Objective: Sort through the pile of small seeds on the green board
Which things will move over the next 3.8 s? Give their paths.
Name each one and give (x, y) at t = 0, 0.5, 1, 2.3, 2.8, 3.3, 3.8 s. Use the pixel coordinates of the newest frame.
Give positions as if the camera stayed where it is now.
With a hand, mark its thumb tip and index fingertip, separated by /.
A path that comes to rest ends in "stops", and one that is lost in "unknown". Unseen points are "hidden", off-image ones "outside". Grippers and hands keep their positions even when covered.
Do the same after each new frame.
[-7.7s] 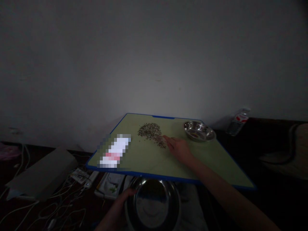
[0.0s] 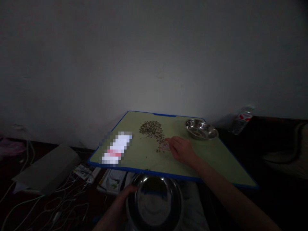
clear pink plastic protractor: (165, 146) (165, 146) (165, 145) (160, 152) (169, 153) (170, 163) (157, 164)
right hand: (170, 145)/(165, 141) (170, 147)/(165, 141) (170, 145)/(165, 140) (166, 150)/(160, 144) (177, 152)/(171, 148) (179, 163)/(172, 157) (165, 161)/(159, 156)

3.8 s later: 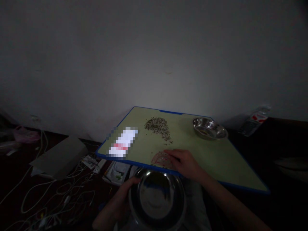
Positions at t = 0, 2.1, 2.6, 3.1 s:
clear pink plastic protractor: (162, 160) (159, 159) (160, 160) (174, 149)
right hand: (171, 157)/(164, 152) (166, 155)/(159, 152) (166, 157)/(159, 153) (180, 147)/(175, 144)

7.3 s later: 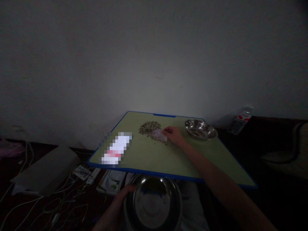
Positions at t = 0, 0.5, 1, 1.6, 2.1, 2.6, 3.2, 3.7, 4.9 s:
clear pink plastic protractor: (159, 135) (158, 137) (156, 137) (155, 137) (155, 138) (154, 139) (157, 139) (158, 140) (154, 140)
left hand: (133, 182)/(139, 179) (133, 182)/(138, 178) (131, 180)/(136, 176) (136, 173)/(141, 173) (137, 178)/(141, 178) unknown
right hand: (162, 132)/(163, 133) (161, 133)/(161, 134) (159, 134)/(160, 134) (158, 134)/(159, 135) (158, 135)/(159, 135) (158, 135)/(159, 137) (161, 136)/(161, 137) (162, 137)/(163, 139) (159, 138)/(160, 139)

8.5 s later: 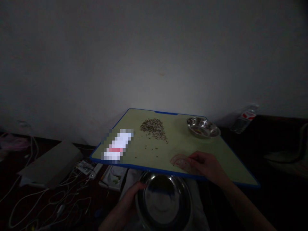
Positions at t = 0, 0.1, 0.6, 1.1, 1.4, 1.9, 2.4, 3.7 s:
round steel bowl: (164, 200) (163, 200) (161, 201) (156, 198) (156, 198) (153, 196) (146, 193) (139, 191)
clear pink plastic protractor: (181, 162) (179, 164) (174, 152) (169, 148) (173, 163) (169, 149) (160, 149) (155, 144)
left hand: (148, 186)/(154, 188) (147, 185)/(153, 187) (145, 182)/(149, 186) (140, 181)/(143, 184) (140, 180)/(143, 184) (138, 180)/(142, 183) (132, 176)/(135, 177) (126, 173)/(129, 176)
right hand: (189, 160)/(189, 162) (187, 162)/(187, 165) (181, 151)/(181, 154) (174, 145)/(174, 147) (180, 159)/(181, 162) (173, 147)/(175, 150) (166, 146)/(166, 148) (159, 140)/(159, 141)

